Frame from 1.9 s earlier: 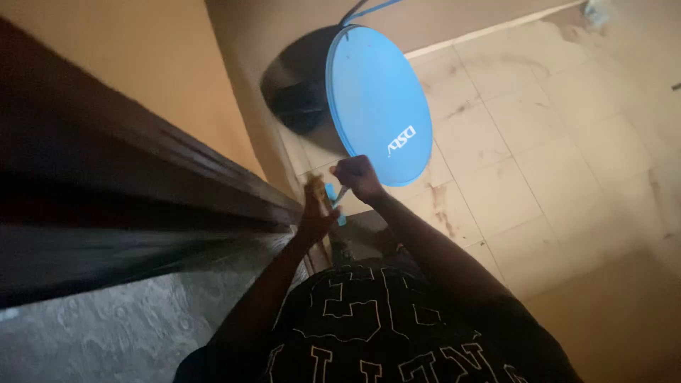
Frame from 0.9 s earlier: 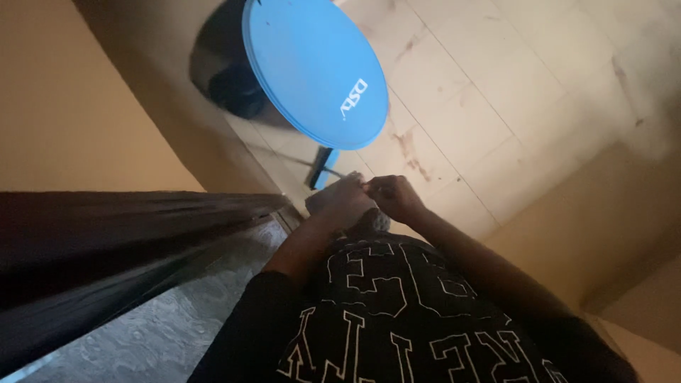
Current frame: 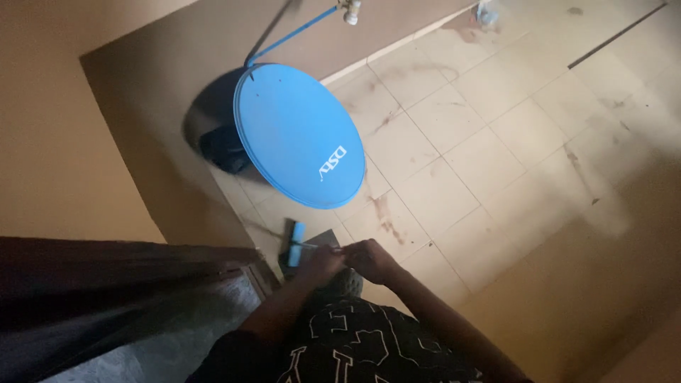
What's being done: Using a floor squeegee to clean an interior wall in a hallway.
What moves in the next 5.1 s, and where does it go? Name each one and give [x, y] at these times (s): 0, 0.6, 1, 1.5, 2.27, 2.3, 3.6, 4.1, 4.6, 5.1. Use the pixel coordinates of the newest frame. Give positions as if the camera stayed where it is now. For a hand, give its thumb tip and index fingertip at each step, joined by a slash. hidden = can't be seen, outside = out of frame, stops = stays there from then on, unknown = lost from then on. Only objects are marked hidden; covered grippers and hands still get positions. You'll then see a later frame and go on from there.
long-handled floor squeegee with blue head: [322, 249] [331, 250] [337, 245] [352, 248] [363, 250] [360, 249] [365, 247] [341, 250] [288, 222] [258, 211]
left hand: [349, 257]/[343, 253] [365, 259]/[358, 259] [363, 258]/[354, 258] [387, 261]/[382, 261] [391, 265]/[391, 266] [390, 266]/[389, 267] [387, 264]/[379, 264] [370, 274]/[369, 274] [318, 249]/[311, 247] [293, 236]/[286, 233]
right hand: [348, 260]/[343, 254] [390, 252]/[381, 252] [366, 264]/[363, 261] [419, 250]/[413, 250] [409, 268]/[405, 268] [409, 268]/[405, 267] [386, 283]/[388, 278] [399, 269]/[393, 266] [299, 252]/[300, 250] [281, 245]/[281, 237]

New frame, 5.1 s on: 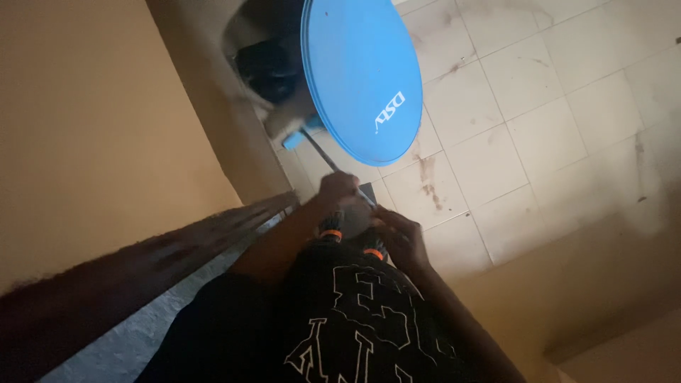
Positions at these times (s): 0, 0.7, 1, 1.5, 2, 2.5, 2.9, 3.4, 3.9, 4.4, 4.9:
long-handled floor squeegee with blue head: [334, 168] [371, 198] [392, 214] [369, 210] [432, 220] [437, 247] [484, 256] [483, 264] [480, 267] [477, 242] [441, 235]
left hand: [357, 195]/[349, 190] [390, 233]/[385, 231] [410, 255]/[404, 243] [383, 232]/[383, 231] [431, 236]/[434, 240] [458, 263]/[449, 261] [490, 281]/[479, 278] [482, 281]/[467, 279] [474, 279]/[465, 278] [468, 258]/[458, 253] [443, 235]/[438, 236]
right hand: [378, 224]/[376, 214] [388, 266]/[385, 254] [425, 287]/[421, 276] [447, 262]/[428, 257] [455, 276]/[451, 268] [513, 272]/[497, 278] [521, 322]/[519, 328] [521, 306]/[512, 302] [517, 332]/[514, 332] [484, 310]/[496, 310] [523, 252]/[510, 257]

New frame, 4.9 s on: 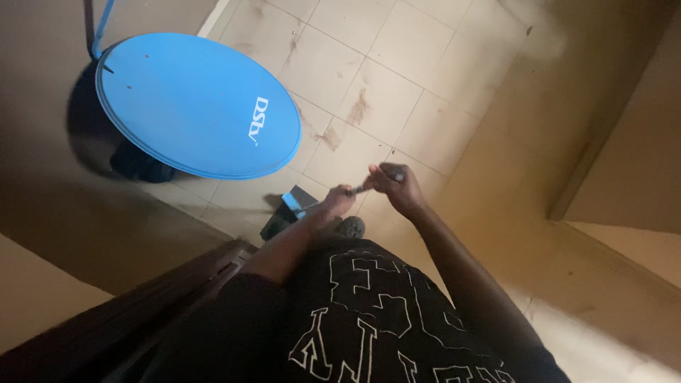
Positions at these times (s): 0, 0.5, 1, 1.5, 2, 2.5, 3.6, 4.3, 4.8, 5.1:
long-handled floor squeegee with blue head: [332, 199] [359, 172] [360, 199] [345, 193] [325, 226] [330, 281] [339, 304] [333, 320] [366, 301] [370, 325]
left hand: [355, 193]/[354, 196] [377, 193]/[376, 186] [350, 219]/[358, 217] [339, 221]/[345, 217] [319, 242]/[327, 242] [314, 299]/[317, 297] [335, 319]/[343, 319] [340, 318]/[345, 312] [345, 299]/[354, 298] [351, 309]/[353, 312]
right hand: [371, 171]/[368, 181] [391, 225]/[399, 223] [345, 201]/[349, 195] [309, 214]/[310, 220] [312, 245]/[315, 255] [303, 302]/[303, 321] [333, 333]/[331, 322] [365, 357]/[350, 357] [369, 361]/[357, 350] [383, 318]/[377, 312]

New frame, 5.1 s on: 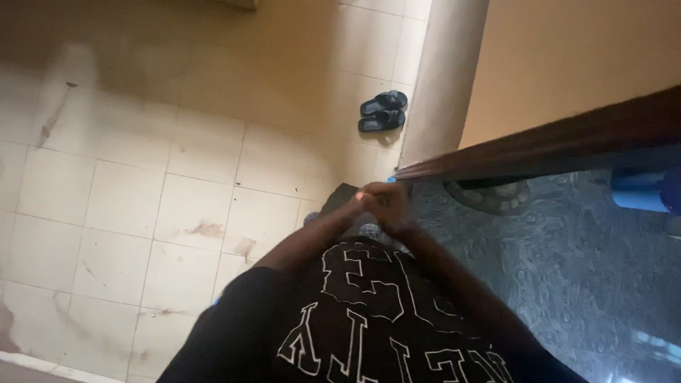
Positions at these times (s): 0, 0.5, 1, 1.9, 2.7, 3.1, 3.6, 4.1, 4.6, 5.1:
long-handled floor squeegee with blue head: [387, 188] [330, 184] [332, 191] [322, 184] [374, 150] [345, 135] [355, 125] [341, 86] [302, 69] [297, 66]
left hand: [386, 201]/[390, 196] [364, 195]/[365, 194] [361, 201]/[362, 195] [351, 197]/[344, 191] [388, 170]/[387, 164] [366, 158]/[367, 155] [369, 147]/[367, 142] [363, 113]/[361, 113] [337, 106]/[340, 106] [328, 97]/[327, 97]
right hand: [362, 196]/[360, 200] [396, 201]/[392, 211] [340, 193]/[344, 197] [325, 188]/[336, 197] [382, 146]/[380, 153] [429, 128]/[420, 139] [377, 115]/[386, 126] [354, 54]/[358, 72] [337, 31]/[342, 56] [311, 29]/[311, 44]

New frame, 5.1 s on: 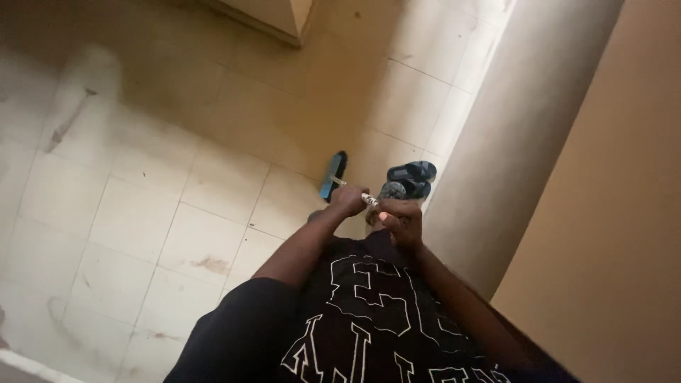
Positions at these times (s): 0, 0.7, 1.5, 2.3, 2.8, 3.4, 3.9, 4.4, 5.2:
long-handled floor squeegee with blue head: [349, 188] [394, 157] [421, 120] [440, 81] [499, 84] [472, 39] [461, 58] [505, 46] [544, 51]
left hand: [369, 199]/[367, 195] [393, 170]/[390, 168] [417, 134]/[414, 132] [442, 112]/[435, 111] [484, 129]/[486, 118] [469, 90]/[463, 92] [454, 92]/[448, 96] [513, 94]/[500, 92] [540, 89]/[532, 83]
right hand: [384, 214]/[378, 214] [430, 163]/[430, 170] [484, 118]/[471, 127] [505, 62]/[492, 85] [541, 51]/[524, 71] [605, 36]/[579, 63] [502, 24]/[488, 44] [614, 16]/[593, 30] outside/[615, 20]

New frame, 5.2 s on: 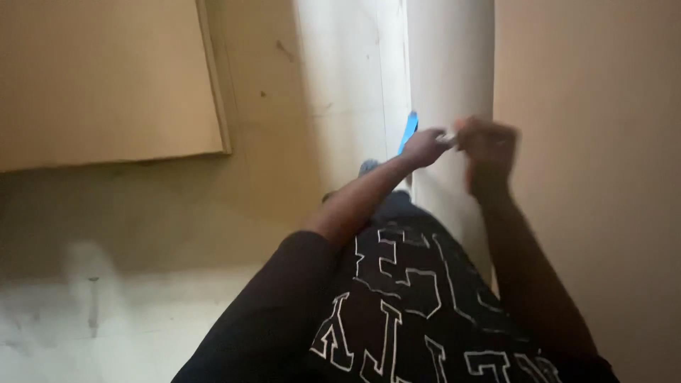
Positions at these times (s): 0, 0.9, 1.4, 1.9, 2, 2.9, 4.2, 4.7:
long-handled floor squeegee with blue head: [430, 139] [423, 113] [409, 96] [370, 93] [372, 96] [373, 81] [373, 38] [436, 35]
left hand: [452, 142]/[444, 131] [433, 126]/[429, 114] [421, 115]/[422, 110] [398, 119]/[396, 116] [409, 113]/[404, 116] [411, 100]/[401, 108] [395, 57]/[392, 60] [453, 60]/[443, 60]
right hand: [467, 126]/[466, 150] [462, 88]/[461, 115] [459, 81]/[459, 109] [465, 82]/[456, 104] [501, 85]/[495, 113] [458, 58]/[453, 91] outside/[459, 13] outside

